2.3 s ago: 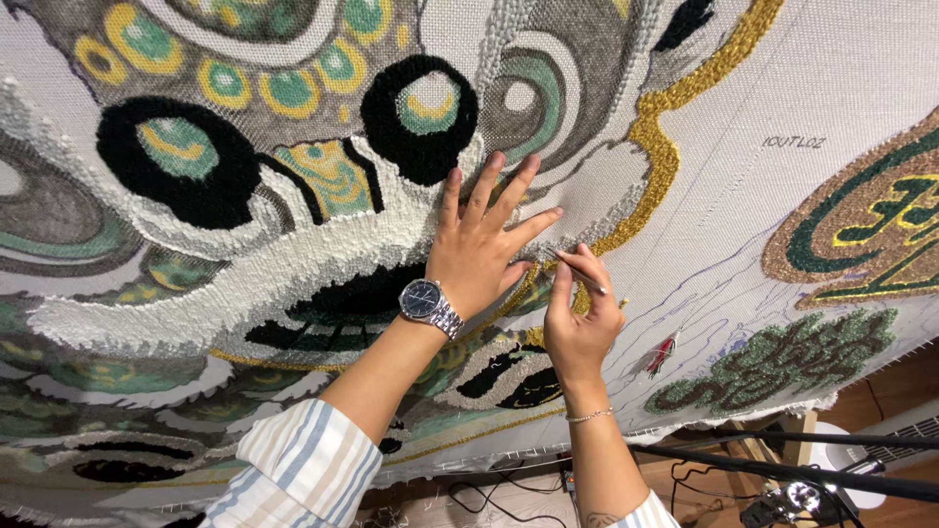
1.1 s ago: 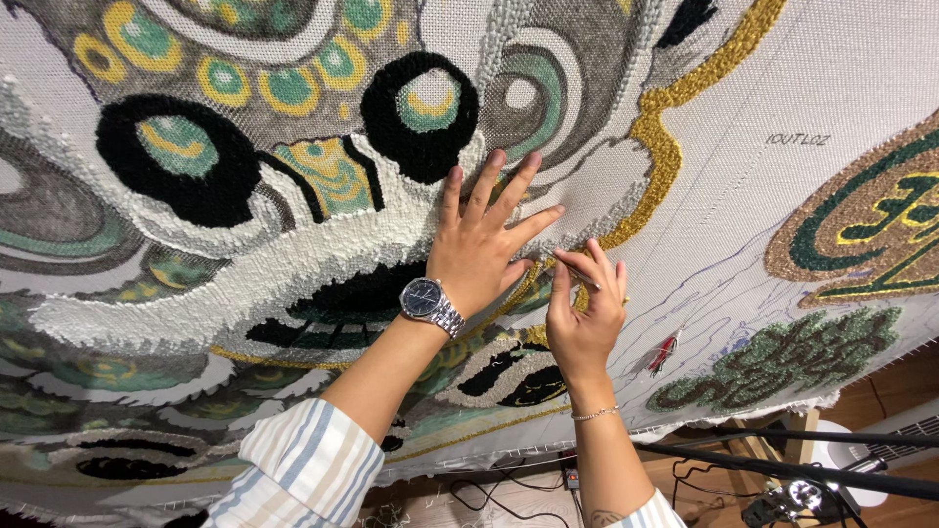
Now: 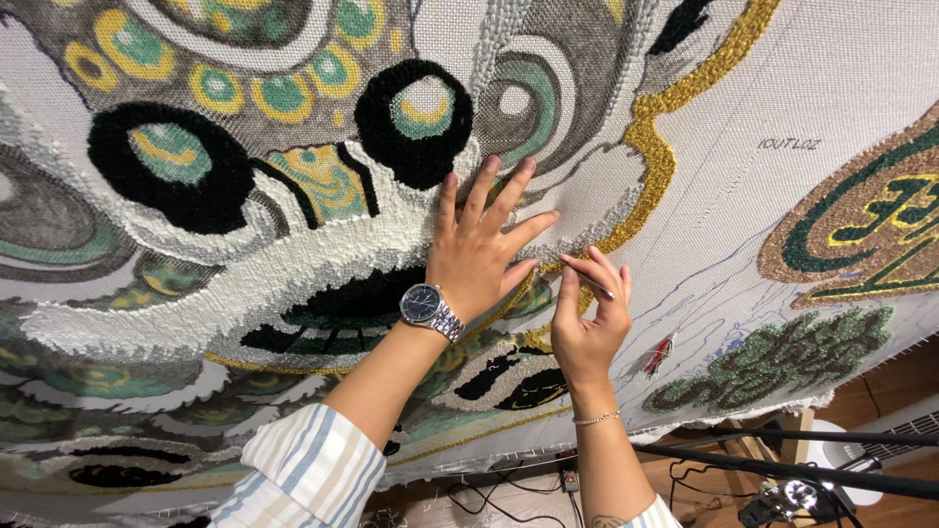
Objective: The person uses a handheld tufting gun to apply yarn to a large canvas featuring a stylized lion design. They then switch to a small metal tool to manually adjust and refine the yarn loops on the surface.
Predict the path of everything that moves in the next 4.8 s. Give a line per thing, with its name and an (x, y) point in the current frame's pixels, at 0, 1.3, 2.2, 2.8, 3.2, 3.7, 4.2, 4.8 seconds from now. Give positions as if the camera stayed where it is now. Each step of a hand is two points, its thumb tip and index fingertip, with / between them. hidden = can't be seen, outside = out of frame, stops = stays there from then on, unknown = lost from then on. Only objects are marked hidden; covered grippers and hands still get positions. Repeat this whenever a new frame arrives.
left hand: (536, 262)/(554, 218) (538, 243)/(553, 219) (523, 239)/(555, 218) stops
right hand: (565, 272)/(563, 263) (570, 264)/(572, 256) (571, 271)/(572, 261) (567, 267)/(569, 257) (564, 266)/(567, 256) (581, 266)/(583, 258) (570, 269)/(569, 263) (586, 269)/(589, 261)

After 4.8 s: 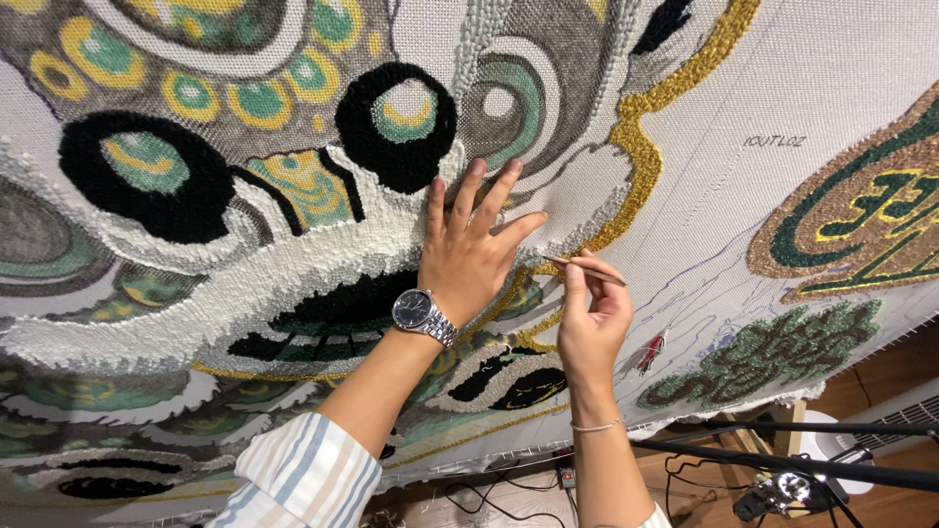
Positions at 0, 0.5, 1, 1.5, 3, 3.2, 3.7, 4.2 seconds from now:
small metal tweezers: (585, 270) (574, 274) (584, 275) (603, 275) (614, 285) (600, 284) (582, 278) (580, 277)
left hand: (514, 240)/(542, 219) (514, 241)/(542, 219) (512, 244)/(540, 220) (512, 248)/(540, 223) (536, 286)/(553, 223) (532, 282)/(550, 222) stops
right hand: (574, 268)/(577, 260) (557, 274)/(557, 265) (568, 274)/(570, 263) (583, 271)/(583, 264) (597, 286)/(597, 276) (581, 282)/(581, 271) (563, 275)/(563, 266) (563, 272)/(565, 263)

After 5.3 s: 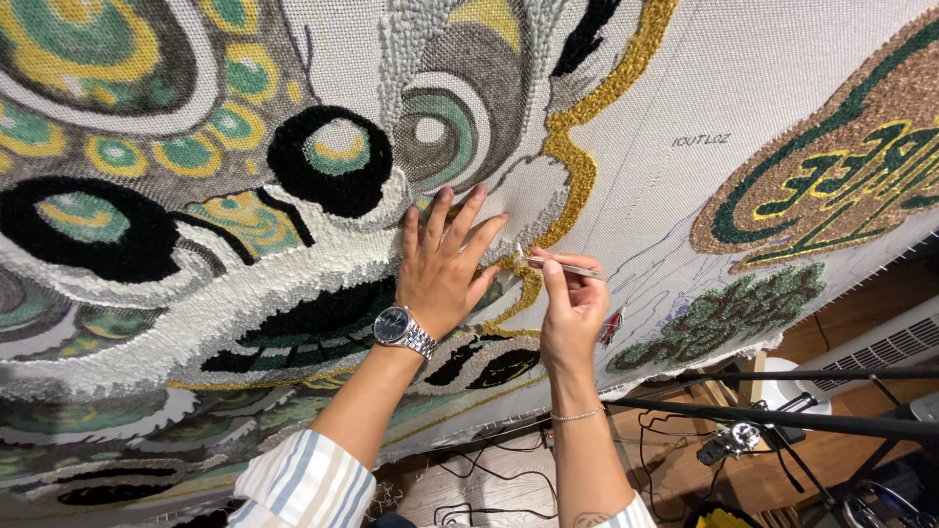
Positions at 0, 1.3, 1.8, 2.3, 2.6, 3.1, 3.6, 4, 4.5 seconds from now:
small metal tweezers: (563, 267) (550, 264) (535, 263) (569, 266) (542, 267) (565, 265) (542, 264) (541, 263) (549, 265)
right hand: (547, 263)/(550, 258) (536, 260)/(538, 252) (519, 259)/(521, 251) (555, 263)/(558, 258) (525, 267)/(524, 258) (547, 265)/(550, 257) (525, 263)/(526, 256) (524, 261)/(526, 254) (532, 263)/(534, 254)

